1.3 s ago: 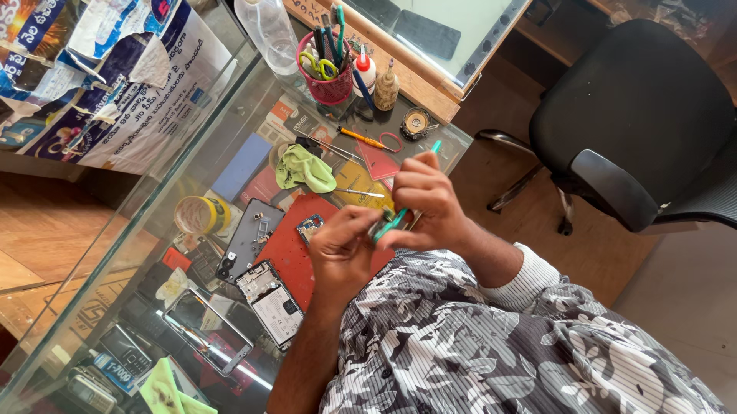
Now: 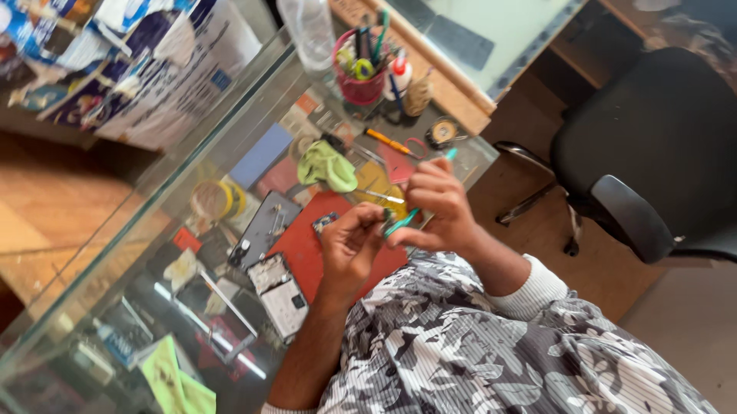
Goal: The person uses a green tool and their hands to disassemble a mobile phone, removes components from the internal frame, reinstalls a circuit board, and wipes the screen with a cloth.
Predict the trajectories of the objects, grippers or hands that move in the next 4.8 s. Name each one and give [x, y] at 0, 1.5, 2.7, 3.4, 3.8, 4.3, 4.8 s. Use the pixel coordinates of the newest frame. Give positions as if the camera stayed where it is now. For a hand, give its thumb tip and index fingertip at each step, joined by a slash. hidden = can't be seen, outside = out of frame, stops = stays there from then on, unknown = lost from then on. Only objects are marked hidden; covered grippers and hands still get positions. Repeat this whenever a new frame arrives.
green toothbrush: [416, 205] [364, 186] stops
small green circuit board: [386, 216] [436, 371] [355, 257] [355, 254] [356, 254] [357, 255] [364, 239]
left hand: [383, 226]/[385, 220] [401, 377]/[409, 355] [351, 259]/[351, 257] [351, 256]/[352, 253] [351, 257]/[352, 254] [352, 257]/[352, 254] [360, 241]/[362, 240]
right hand: [389, 252]/[416, 214] [415, 187]/[407, 174] [402, 160]/[428, 158] [411, 172]/[426, 155] [412, 172]/[427, 157] [406, 169]/[429, 166] [405, 155]/[427, 144]

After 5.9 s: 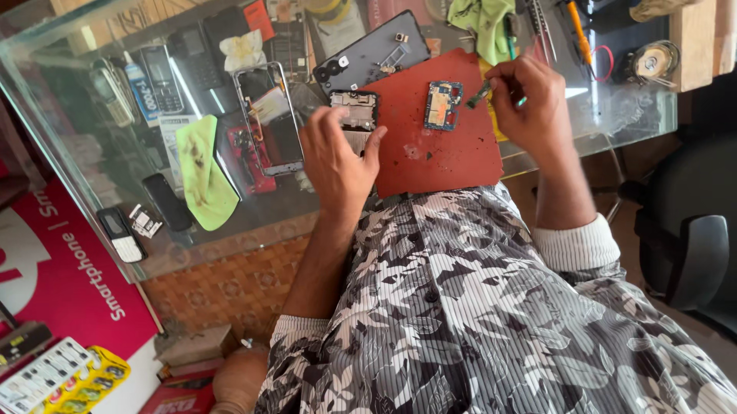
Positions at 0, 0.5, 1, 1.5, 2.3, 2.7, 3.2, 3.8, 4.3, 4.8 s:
blue phone motherboard: [442, 106] [451, 108] [519, 119] [477, 131] [477, 124] [475, 129] [483, 124] [476, 116] [478, 103] [478, 103]
opened phone frame with white battery: [354, 129] [360, 136] [430, 164] [457, 176] [458, 172] [459, 170] [459, 170] [402, 159] [427, 164] [431, 164]
left hand: [383, 129]/[344, 110] [382, 137]/[326, 112] [432, 146]/[421, 113] [464, 163]/[451, 118] [462, 160]/[448, 114] [461, 158]/[448, 110] [461, 160]/[447, 109] [411, 137]/[398, 94] [437, 144]/[434, 99] [450, 143]/[448, 97]
right hand: [493, 82]/[492, 79] [441, 127]/[463, 82] [524, 120]/[555, 65] [504, 136]/[514, 113] [516, 123]/[525, 120] [508, 126]/[515, 120] [518, 124]/[526, 116] [495, 120]/[498, 111] [564, 53]/[574, 42] [722, 2]/outside

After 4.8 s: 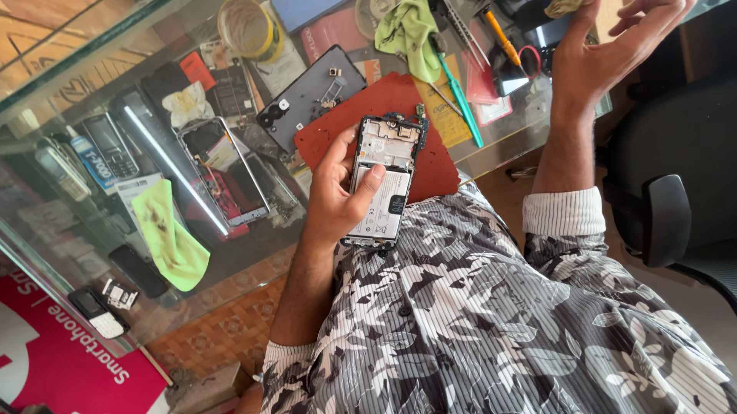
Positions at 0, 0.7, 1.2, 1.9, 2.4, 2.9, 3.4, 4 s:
green toothbrush: [457, 92] [457, 92] [457, 92] [457, 92] [457, 92] [457, 92] [450, 78] [449, 158]
opened phone frame with white battery: [382, 182] [388, 174] [392, 176] [392, 177] [385, 183] [387, 184] [388, 180] [403, 185]
grimy brown squeeze bottle: [565, 7] [509, 123] [462, 163] [458, 165] [625, 19] outside outside outside
left hand: [381, 169]/[370, 125] [387, 164]/[377, 117] [391, 167]/[374, 119] [390, 168]/[377, 120] [385, 169]/[378, 125] [386, 168]/[377, 124] [388, 165]/[382, 120] [405, 174]/[396, 123]
right hand: outside [488, 150]/[524, 93] [437, 186]/[450, 139] [437, 191]/[447, 144] [618, 19]/outside outside [453, 94]/[467, 82] [466, 155]/[458, 150]

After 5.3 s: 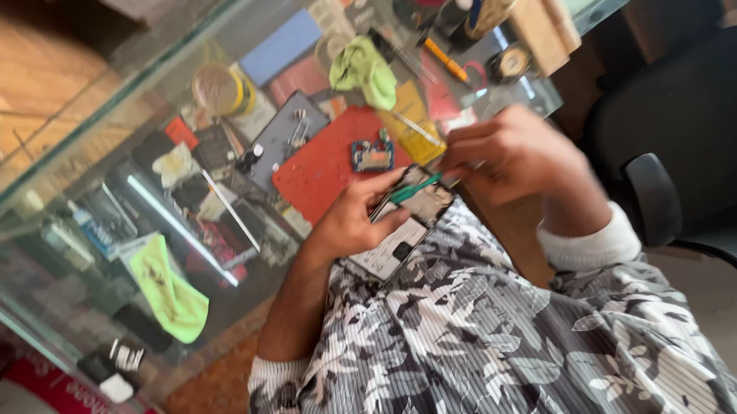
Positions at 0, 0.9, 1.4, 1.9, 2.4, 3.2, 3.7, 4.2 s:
green toothbrush: [443, 176] [446, 172] [458, 159] [463, 159] [466, 164] [464, 73] [440, 58] [440, 58]
blue phone motherboard: [372, 155] [372, 155] [372, 155] [372, 155] [372, 155] [372, 155] [372, 155] [411, 109]
opened phone frame with white battery: [398, 227] [403, 222] [399, 222] [401, 225] [406, 218] [367, 206] [319, 197] [347, 196]
left hand: [407, 216]/[413, 171] [413, 215]/[421, 172] [411, 217]/[420, 173] [413, 213]/[425, 172] [418, 205]/[434, 167] [365, 194]/[368, 163] [306, 187]/[286, 160] [338, 186]/[316, 152]
right hand: [461, 177]/[450, 172] [458, 168]/[456, 169] [469, 149]/[462, 149] [472, 164]/[479, 160] [476, 167]/[478, 164] [469, 77]/[463, 67] [397, 149]/[398, 119] [423, 117]/[428, 98]

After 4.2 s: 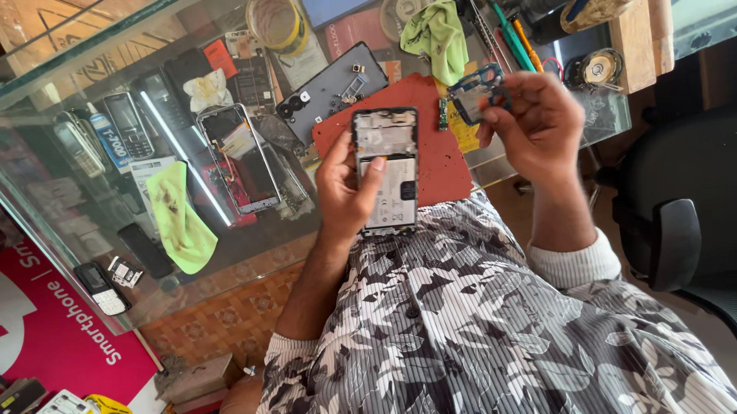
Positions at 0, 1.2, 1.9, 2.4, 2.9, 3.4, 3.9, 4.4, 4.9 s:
blue phone motherboard: [478, 94] [402, 112] [391, 122] [396, 115] [399, 132] [407, 135] stops
opened phone frame with white battery: [386, 171] [381, 161] [393, 158] [394, 157] [398, 170] stops
left hand: [380, 158]/[365, 117] [370, 144]/[370, 126] [379, 148]/[378, 126] [381, 142]/[381, 121] [380, 156]/[380, 129] stops
right hand: [488, 106]/[501, 87] [425, 112]/[429, 99] [417, 115]/[416, 102] [420, 111]/[421, 99] [430, 124]/[430, 112] [436, 128]/[438, 116] stops

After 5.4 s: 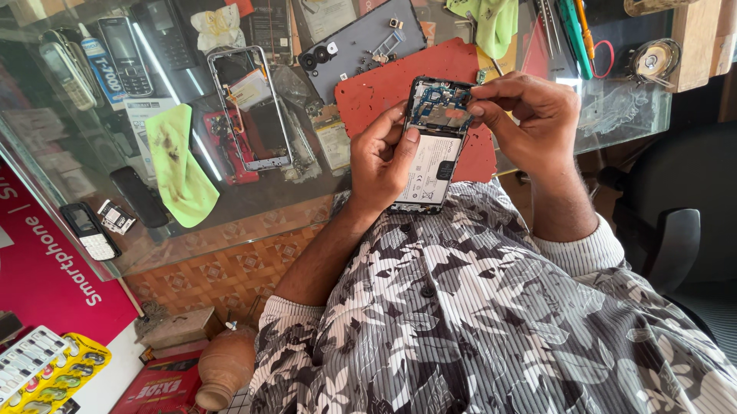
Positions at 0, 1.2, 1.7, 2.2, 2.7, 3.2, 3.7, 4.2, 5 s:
blue phone motherboard: [441, 107] [455, 122] [454, 127] [456, 123] [462, 125] [467, 128] [472, 129] [471, 129] [451, 118]
opened phone frame with white battery: [431, 146] [442, 158] [444, 160] [445, 155] [448, 157] [452, 153] [458, 153] [456, 151] [444, 152]
left hand: [414, 131]/[416, 100] [435, 134]/[439, 136] [427, 137]/[430, 143] [431, 141]/[431, 142] [436, 143]/[436, 137] [440, 152]/[440, 132] [444, 151]/[445, 130] [445, 154]/[445, 132] [429, 138]/[430, 117]
right hand: [475, 105]/[479, 90] [481, 117]/[487, 106] [488, 136]/[481, 123] [473, 157]/[477, 113] [460, 154]/[472, 116] [465, 155]/[477, 116] [461, 170]/[477, 113] [457, 159]/[479, 130] [487, 150]/[478, 116]

